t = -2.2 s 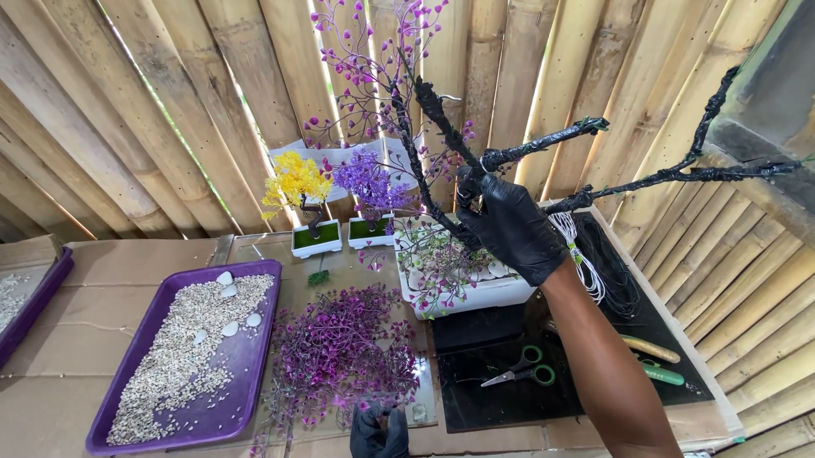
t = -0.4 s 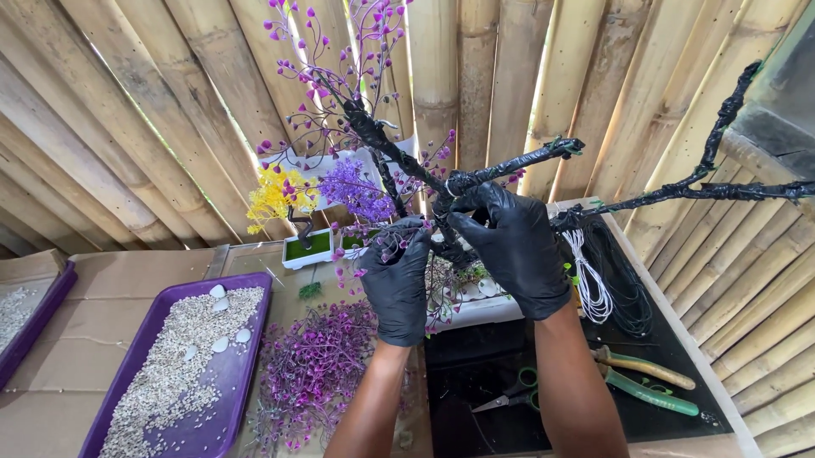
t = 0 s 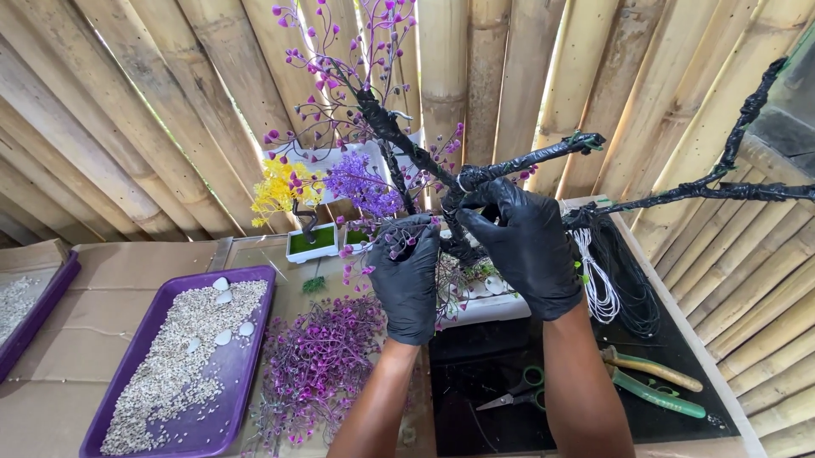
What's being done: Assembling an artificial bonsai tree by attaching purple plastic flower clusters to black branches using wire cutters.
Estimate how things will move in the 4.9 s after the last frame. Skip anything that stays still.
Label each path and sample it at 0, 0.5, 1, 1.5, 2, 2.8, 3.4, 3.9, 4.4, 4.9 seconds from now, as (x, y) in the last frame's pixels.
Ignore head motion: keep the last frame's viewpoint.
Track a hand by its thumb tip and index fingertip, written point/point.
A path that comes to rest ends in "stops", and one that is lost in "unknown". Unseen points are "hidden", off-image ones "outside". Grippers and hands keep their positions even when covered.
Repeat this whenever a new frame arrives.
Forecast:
purple plastic flower sprig: (386, 247) (391, 253) (387, 246) (366, 263) stops
purple plastic flower sprig: hidden hidden hidden hidden hidden hidden (394, 363) (402, 412) (419, 398) (439, 389)
left hand: (436, 221)/(429, 216) (441, 223)/(429, 217) (438, 225)/(430, 221) (413, 312)/(396, 344) (351, 330)/(348, 316) (332, 388)/(331, 372) (352, 420)/(340, 387) (341, 415)/(331, 384) (407, 429)/(389, 381) (427, 418)/(421, 387)
right hand: (445, 202)/(462, 202) (439, 202)/(457, 199) (448, 204)/(458, 196) (483, 207)/(472, 197) (474, 244)/(471, 231) (463, 352)/(430, 331) (378, 410)/(374, 403) (413, 392)/(401, 382) (420, 380)/(411, 369) (446, 370)/(437, 361)

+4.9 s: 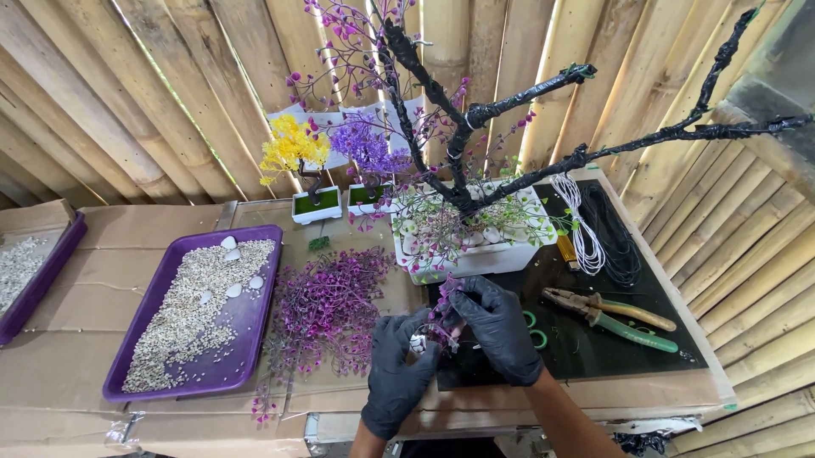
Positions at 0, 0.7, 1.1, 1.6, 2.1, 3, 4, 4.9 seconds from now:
purple plastic flower sprig: (444, 314) (457, 305) (435, 313) (456, 298) (462, 307) (471, 366) (546, 317) (516, 181)
left hand: (433, 341)/(428, 314) (398, 324)/(403, 331) (414, 328)/(416, 331) (414, 335)/(416, 328) (433, 353)/(439, 351) (435, 357)/(444, 340) (441, 326)/(443, 316) (405, 345)/(411, 338)
right hand: (452, 295)/(443, 289) (463, 299)/(461, 289) (426, 324)/(426, 296) (476, 302)/(473, 287) (455, 392)/(444, 328) (464, 346)/(450, 317) (557, 312)/(516, 277) (505, 163)/(497, 147)

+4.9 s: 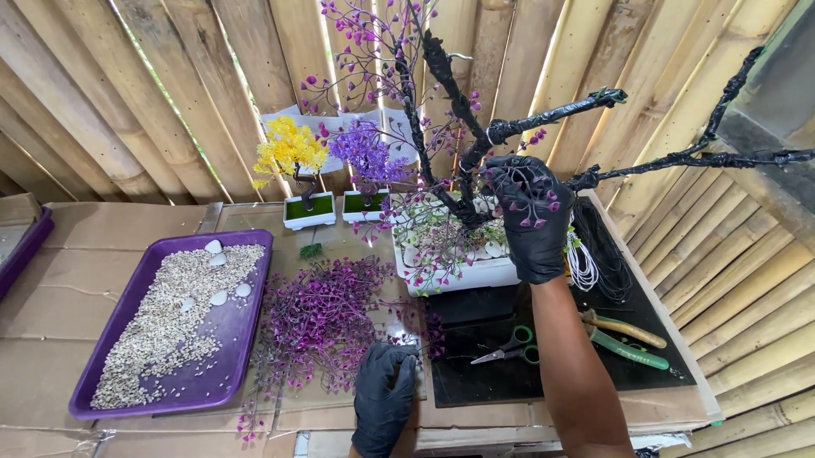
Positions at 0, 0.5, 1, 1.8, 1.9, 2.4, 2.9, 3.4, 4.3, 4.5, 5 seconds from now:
purple plastic flower sprig: (522, 195) (521, 196) (510, 199) (517, 193) (518, 200) (530, 227) stops
purple plastic flower sprig: (405, 312) (405, 312) (405, 312) (405, 312) (405, 312) (405, 312) (405, 312) (405, 312) (440, 343) (428, 341) (512, 335)
left hand: (407, 359)/(412, 351) (408, 359)/(412, 357) (410, 360)/(413, 351) (409, 360)/(412, 354) (408, 360)/(412, 352) (406, 359)/(411, 358) (395, 360)/(404, 364) (420, 360)/(414, 333) (401, 353)/(401, 338) (405, 357)/(409, 339) (388, 364)/(388, 352)
right hand: (519, 177)/(511, 161) (497, 174)/(495, 159) (493, 175)/(488, 166) (492, 175)/(483, 172) (488, 182)/(485, 174) (554, 223)/(562, 202) (410, 395)/(402, 362) (445, 353)/(440, 351) (470, 352)/(466, 340) (454, 350)/(451, 342) (525, 337)/(519, 330)

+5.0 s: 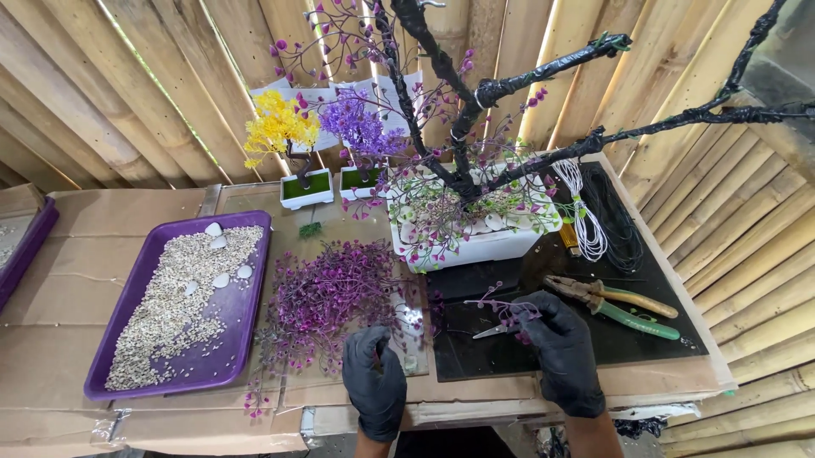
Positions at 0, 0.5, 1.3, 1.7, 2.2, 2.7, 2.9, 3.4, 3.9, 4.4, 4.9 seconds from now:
purple plastic flower sprig: (507, 313) (487, 344) (490, 351) (492, 359) (493, 356) (505, 354) (497, 349) (531, 317) (563, 282) outside (483, 52)
left hand: (383, 343)/(383, 332) (441, 341)/(446, 327) (451, 363)/(454, 354) (463, 370)/(460, 367) (455, 361)/(460, 356) (472, 364)/(479, 354) (479, 366)/(478, 375) (486, 339)/(490, 346) (489, 328)/(488, 332) (441, 205)/(430, 182) (463, 154)/(447, 123)
right hand: (521, 314)/(516, 307) (490, 344)/(486, 336) (495, 349)/(488, 343) (489, 356)/(484, 351) (491, 369)/(482, 337) (482, 368)/(474, 347) (490, 349)/(484, 350) (507, 329)/(502, 314) (519, 290)/(517, 282) (554, 6)/outside (465, 97)/(462, 82)

